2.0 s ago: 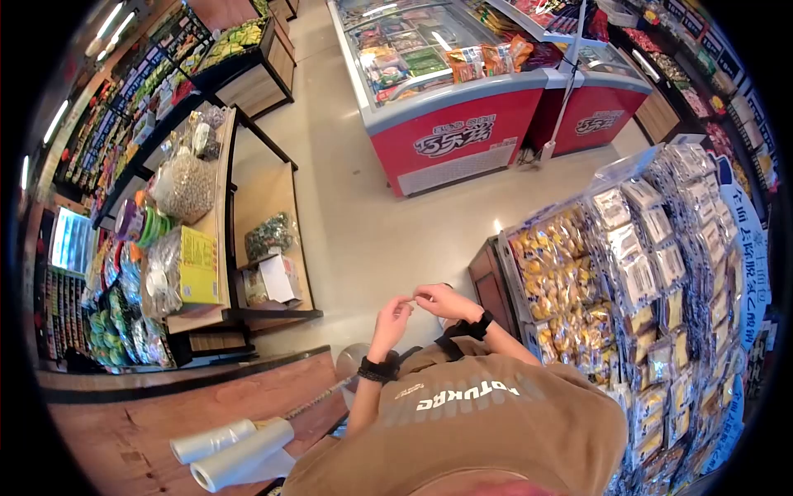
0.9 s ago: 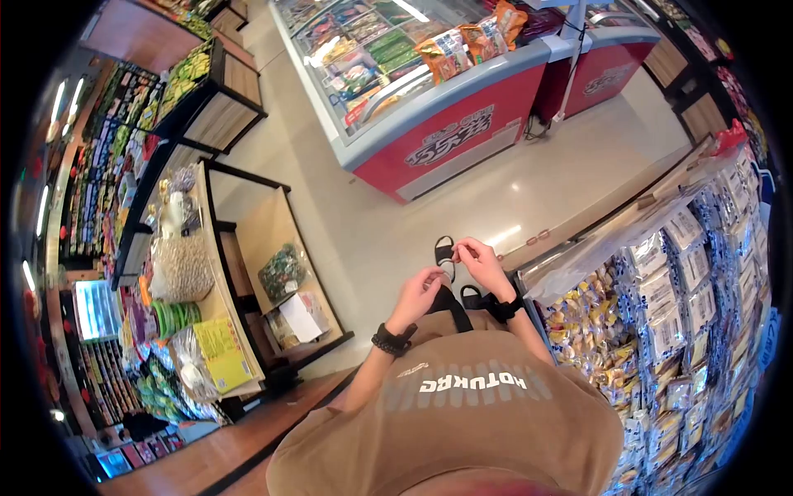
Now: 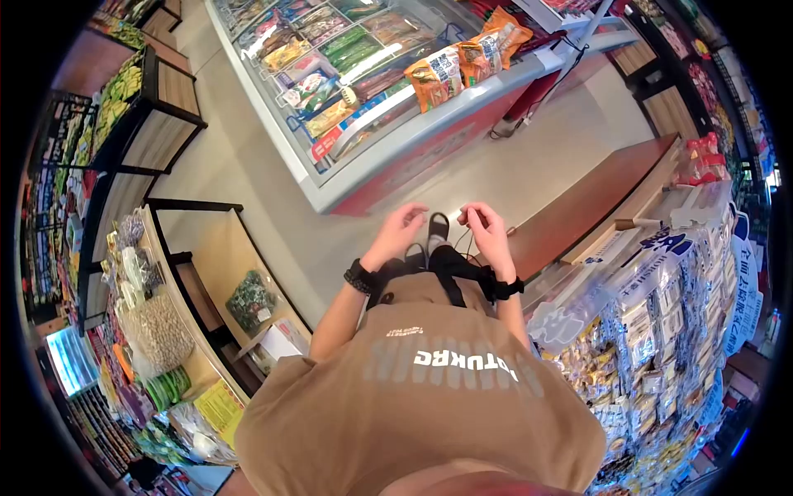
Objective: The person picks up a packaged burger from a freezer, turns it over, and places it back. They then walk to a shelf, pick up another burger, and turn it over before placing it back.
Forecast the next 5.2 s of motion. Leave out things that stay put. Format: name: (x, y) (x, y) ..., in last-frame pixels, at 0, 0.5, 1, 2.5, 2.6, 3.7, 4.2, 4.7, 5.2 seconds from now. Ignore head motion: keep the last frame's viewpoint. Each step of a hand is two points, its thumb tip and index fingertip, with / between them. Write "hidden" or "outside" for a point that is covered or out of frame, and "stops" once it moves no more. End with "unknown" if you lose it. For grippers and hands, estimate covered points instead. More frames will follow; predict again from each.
orange and white packaged burger: (436, 78) (436, 78) (440, 74) (406, 98) (403, 101) (378, 156) (402, 167) (439, 225) (453, 304)
left hand: (422, 215)/(425, 207) (412, 132)/(414, 127) (420, 58)/(419, 51) (375, 108)/(371, 106) (371, 112)/(367, 110) (349, 135)/(350, 147) (384, 140)/(381, 147) (436, 182)/(428, 192) (469, 272)/(460, 277)
right hand: (470, 208)/(463, 209) (457, 126)/(452, 125) (461, 94)/(463, 89) (432, 83)/(435, 75) (431, 85)/(432, 79) (408, 132)/(418, 125) (439, 161)/(429, 172) (480, 238)/(466, 246) (485, 333)/(476, 328)

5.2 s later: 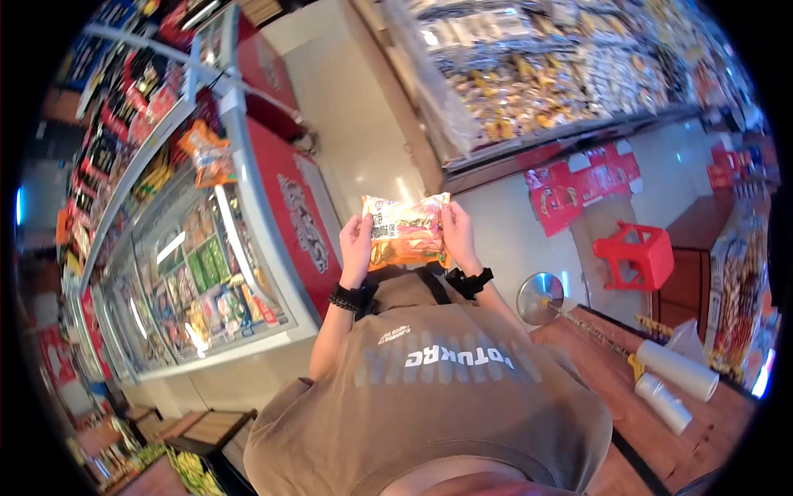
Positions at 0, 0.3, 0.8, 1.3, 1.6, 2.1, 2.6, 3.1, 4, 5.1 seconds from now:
orange and white packaged burger: (405, 232) (469, 237) (528, 235) (538, 200) (547, 209) (582, 220) (618, 224) (633, 211) (644, 158) (666, 162)
left hand: (369, 213)/(374, 222) (444, 203)/(445, 214) (522, 196)/(512, 206) (533, 166)/(522, 172) (547, 175)/(534, 178) (587, 186)/(579, 191) (619, 192)/(613, 196) (634, 180)/(628, 183) (640, 131)/(633, 133) (665, 138)/(659, 138)
right hand: (443, 204)/(438, 211) (511, 227)/(503, 230) (560, 245)/(552, 245) (566, 215)/(561, 216) (571, 229)/(565, 229) (599, 246)/(593, 243) (634, 249)/(628, 245) (648, 233)/(642, 230) (662, 177)/(656, 176) (679, 182)/(675, 181)

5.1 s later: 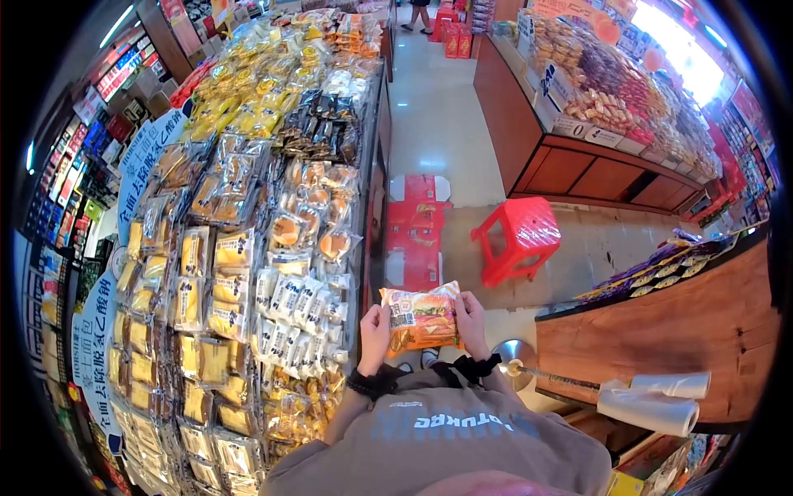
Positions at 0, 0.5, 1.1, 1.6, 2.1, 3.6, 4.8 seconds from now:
orange and white packaged burger: (421, 319) (456, 289) (448, 238) (426, 207) (428, 198) (453, 133) (416, 90)
left hand: (387, 303)/(385, 319) (426, 270)/(425, 284) (421, 220)/(422, 233) (396, 195)/(395, 206) (401, 183)/(402, 192) (432, 116)/(434, 121) (395, 85)/(396, 91)
right hand: (457, 293)/(453, 299) (487, 266)/(482, 272) (478, 222)/(474, 228) (455, 186)/(451, 191) (456, 182)/(453, 189) (475, 130)/(476, 138) (432, 80)/(430, 84)

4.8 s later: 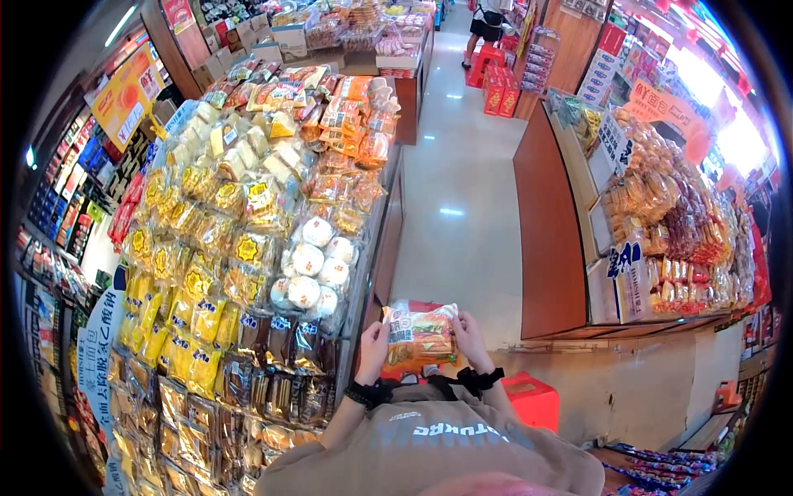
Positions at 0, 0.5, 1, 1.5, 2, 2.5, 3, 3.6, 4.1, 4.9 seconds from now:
orange and white packaged burger: (420, 335) (447, 294) (455, 261) (444, 203) (430, 181) (438, 169) (447, 138) (454, 127) (428, 112) (376, 108)
left hand: (387, 319)/(388, 333) (415, 282)/(418, 291) (425, 249)/(426, 259) (416, 196)/(419, 204) (403, 178)/(404, 187) (415, 166)/(415, 173) (425, 140)/(426, 146) (432, 124)/(433, 130) (409, 112)/(410, 119) (381, 115)/(368, 119)
right hand: (452, 312)/(448, 315) (474, 275)/(472, 280) (479, 249)/(476, 254) (468, 191)/(469, 196) (453, 171)/(453, 174) (459, 164)/(458, 165) (465, 135)/(462, 136) (470, 128)/(470, 130) (445, 110)/(444, 113) (382, 103)/(378, 100)

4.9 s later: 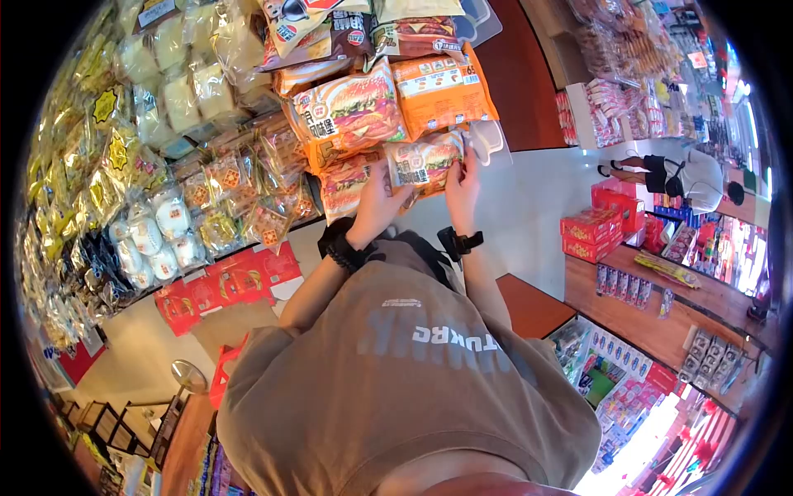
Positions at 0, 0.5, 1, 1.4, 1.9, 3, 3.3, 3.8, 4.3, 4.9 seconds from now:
packaged burger with orange label side: (442, 93) (442, 93) (422, 138) (425, 147) (422, 141) (407, 95) (409, 113) (451, 78) (449, 74) (445, 80)
orange and white packaged burger: (348, 114) (348, 114) (339, 156) (315, 213) hidden hidden hidden hidden hidden hidden
left hand: (410, 179)/(394, 156) (410, 159)/(391, 152) (389, 171)/(375, 160) (386, 172)/(384, 153) (402, 175)/(388, 146) (363, 114)/(356, 110) (366, 132)/(359, 127) (425, 90)/(409, 86) (422, 90)/(399, 97) (322, 186)/(328, 188)
right hand: (452, 159)/(462, 144) (429, 145)/(438, 130) (408, 167)/(415, 144) (433, 178)/(437, 142) (409, 185)/(423, 145) (426, 182)/(424, 176) (425, 181)/(422, 173) (467, 132)/(488, 109) (453, 157)/(457, 145) (426, 189)/(424, 181)

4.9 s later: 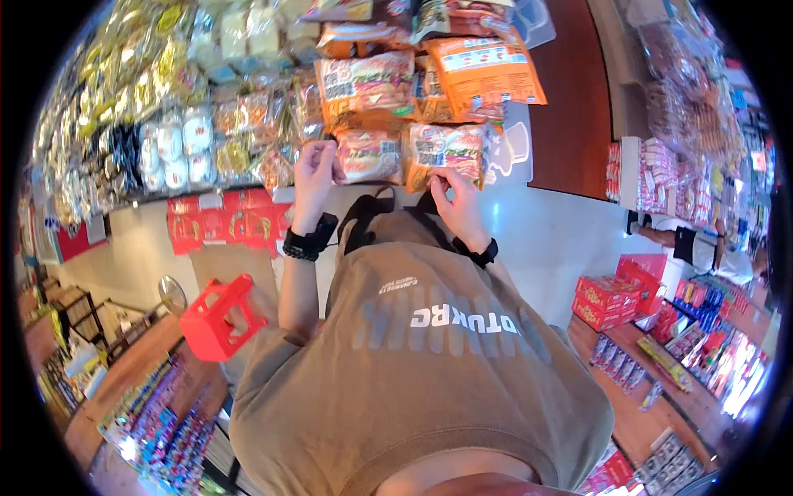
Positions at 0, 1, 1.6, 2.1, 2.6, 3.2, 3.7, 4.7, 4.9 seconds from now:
orange and white packaged burger: hidden (295, 215) (295, 215) (295, 215) (300, 213) (255, 277) (253, 235) (360, 144) (361, 142)
left hand: (330, 141)/(336, 145) (307, 288)/(311, 286) (266, 271)/(270, 269) (298, 244)/(301, 244) (300, 218)/(304, 220) (260, 287)/(261, 287) (251, 259)/(238, 239) (351, 158)/(337, 146) (358, 159)/(338, 156)
right hand: (433, 178)/(434, 169) (351, 266)/(350, 260) (301, 251)/(304, 249) (293, 214)/(296, 211) (297, 209)/(302, 204) (253, 266)/(258, 252) (267, 233)/(277, 197) (379, 165)/(385, 140) (378, 163)/(383, 149)

